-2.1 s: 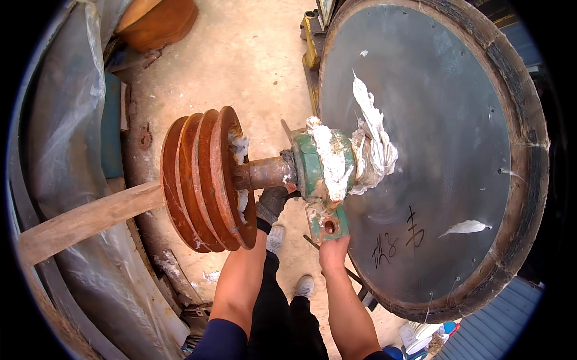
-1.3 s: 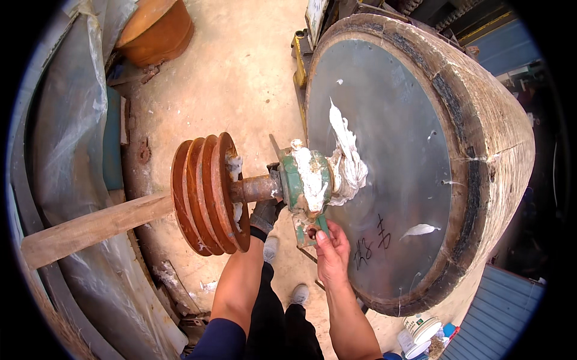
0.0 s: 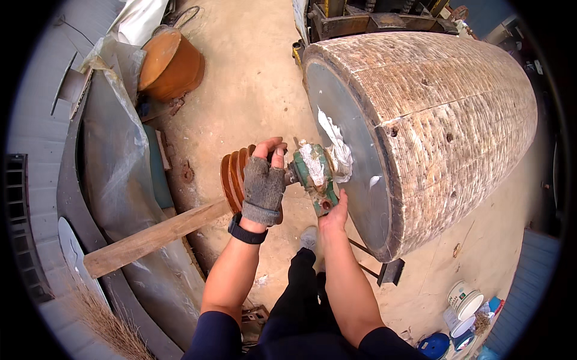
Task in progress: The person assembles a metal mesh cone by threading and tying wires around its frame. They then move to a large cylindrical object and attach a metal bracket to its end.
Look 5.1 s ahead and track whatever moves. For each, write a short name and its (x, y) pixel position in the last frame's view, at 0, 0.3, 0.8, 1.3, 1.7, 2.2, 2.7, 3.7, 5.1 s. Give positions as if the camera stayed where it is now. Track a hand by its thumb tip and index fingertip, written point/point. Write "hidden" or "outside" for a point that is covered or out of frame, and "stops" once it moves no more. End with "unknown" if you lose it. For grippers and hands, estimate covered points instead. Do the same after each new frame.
green bearing housing: (315, 173) (303, 171) (301, 188) (298, 187) (299, 187) (313, 181) (312, 177) (303, 165) (306, 155)
left hand: (285, 154)/(284, 147) (299, 138)/(289, 144) (295, 165)/(298, 159) (299, 150)/(292, 151) (307, 149)/(296, 149) (300, 115)/(283, 120) (309, 141)/(300, 141) (296, 136)/(290, 128) (326, 193)/(327, 176)
right hand: (344, 187)/(332, 187) (336, 187)/(328, 189) (337, 203)/(333, 203) (330, 198)/(330, 196) (331, 201)/(328, 200) (345, 202)/(332, 206) (337, 199)/(328, 194) (333, 197)/(319, 191) (324, 198)/(313, 183)

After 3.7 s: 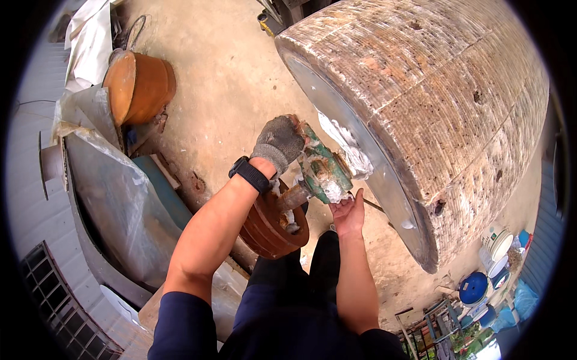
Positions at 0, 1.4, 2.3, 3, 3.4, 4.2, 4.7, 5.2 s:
green bearing housing: (322, 169) (324, 170) (329, 178) (334, 179) (336, 177) (332, 174) stops
left hand: (306, 139)/(295, 130) (356, 214)/(354, 196) (329, 142)/(304, 130) (336, 145)/(309, 124) (330, 138)/(299, 130) (249, 144)/(241, 132) (256, 162)/(245, 145) (299, 231)/(288, 211)
right hand: (359, 188)/(343, 183) (351, 195)/(335, 180) (352, 204)/(354, 187) (352, 200)/(354, 182) (350, 201)/(351, 185) (354, 228)/(352, 222) (372, 247)/(374, 243) (375, 282)/(373, 282)

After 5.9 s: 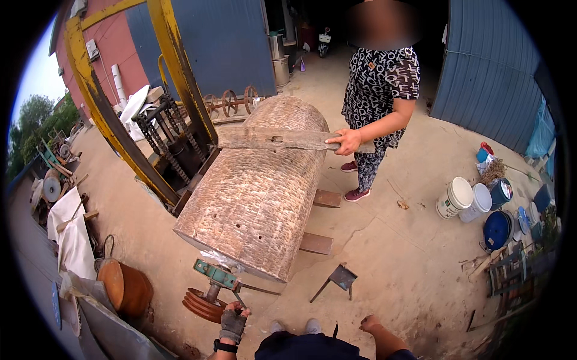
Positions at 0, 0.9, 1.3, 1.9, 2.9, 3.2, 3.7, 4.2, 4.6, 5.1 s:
dark metal tripod stand: (343, 277) (343, 277) (343, 277) (343, 277) (343, 277) (343, 277) (341, 279) (367, 271) (413, 255) (433, 192)
left hand: (250, 310)/(241, 304) (275, 327)/(268, 318) (276, 330)/(269, 321) (275, 333)/(269, 323) (283, 338)/(280, 328) (292, 341)/(290, 331) (300, 348)/(296, 344) (329, 344)/(323, 342) (333, 311)/(322, 312) (356, 230)/(348, 236)
right hand: (360, 327)/(363, 326) (351, 338)/(352, 339) (351, 341)/(351, 342) (347, 346)/(349, 343) (343, 347)/(344, 347) (354, 342)/(356, 344) (350, 284)/(339, 288) (379, 272)/(368, 276) (424, 249)/(414, 257) (439, 180)/(436, 191)

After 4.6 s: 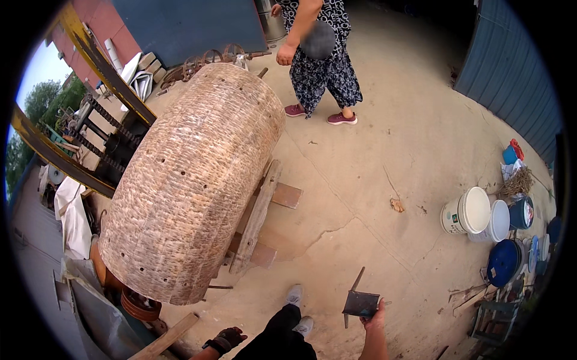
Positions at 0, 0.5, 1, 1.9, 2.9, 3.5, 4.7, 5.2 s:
dark metal tripod stand: (362, 304) (420, 227) (359, 134) (260, 112) (246, 86) (246, 86) (260, 110) (250, 102)
left hand: (244, 339)/(237, 335) (283, 260)/(275, 261) (298, 232)/(294, 239) (305, 101)/(305, 109) (250, 99)/(251, 106) (250, 107)/(252, 108) (249, 97)/(252, 100) (248, 95)/(251, 99)
right hand: (382, 298)/(367, 302) (436, 207)/(426, 222) (367, 116)/(363, 130) (263, 107)/(264, 110) (240, 81)/(240, 84) (216, 92)/(217, 96) (261, 112)/(263, 122) (251, 106)/(251, 116)

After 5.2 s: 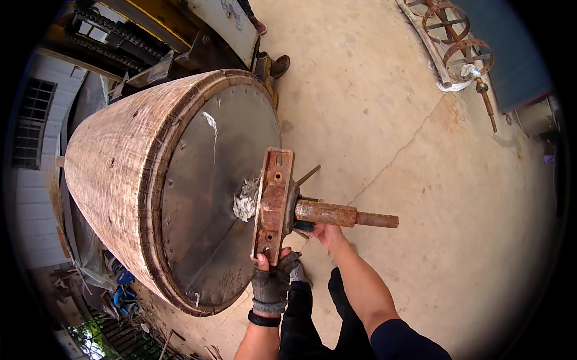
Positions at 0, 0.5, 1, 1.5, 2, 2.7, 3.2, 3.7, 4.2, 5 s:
dark metal tripod stand: (306, 220) (308, 197) (309, 205) stops
rusty bearing housing bracket: (273, 206) (271, 205) (268, 209) (262, 212) stops
left hand: (257, 257)/(275, 246) (257, 257)/(273, 247) (259, 257)/(275, 246) (280, 325)/(264, 306) (161, 267)/(110, 229) (163, 262)/(117, 224) (168, 258)/(123, 224) (164, 253)/(122, 224) stops
right hand: (323, 204)/(306, 206) (326, 195)/(310, 200) (415, 245)/(397, 238) (369, 237)/(388, 196) (356, 239)/(364, 204) (369, 222)/(366, 206) (369, 222)/(366, 208) (372, 223)/(364, 209) stops

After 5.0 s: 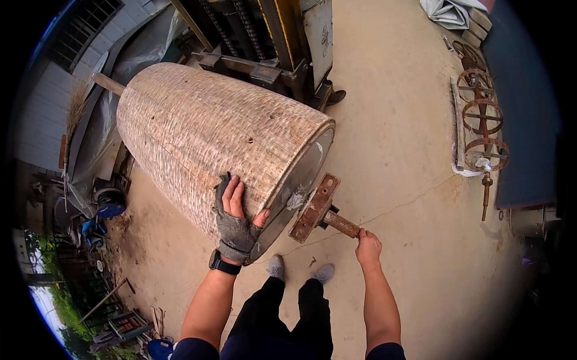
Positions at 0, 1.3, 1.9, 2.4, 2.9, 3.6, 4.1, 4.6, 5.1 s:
left hand: (268, 210)/(242, 183) (270, 208)/(246, 181) (267, 209)/(244, 183) (271, 208)/(246, 180) (273, 221)/(247, 186) (247, 222)/(223, 195) (240, 220)/(217, 196) stops
right hand: (363, 240)/(363, 234) (365, 241)/(364, 234) (365, 242)/(363, 235) (365, 248)/(367, 232) (333, 299)/(337, 290) (318, 307)/(324, 300) (331, 320)/(336, 315) (327, 316)/(331, 311) (333, 322)/(338, 317)

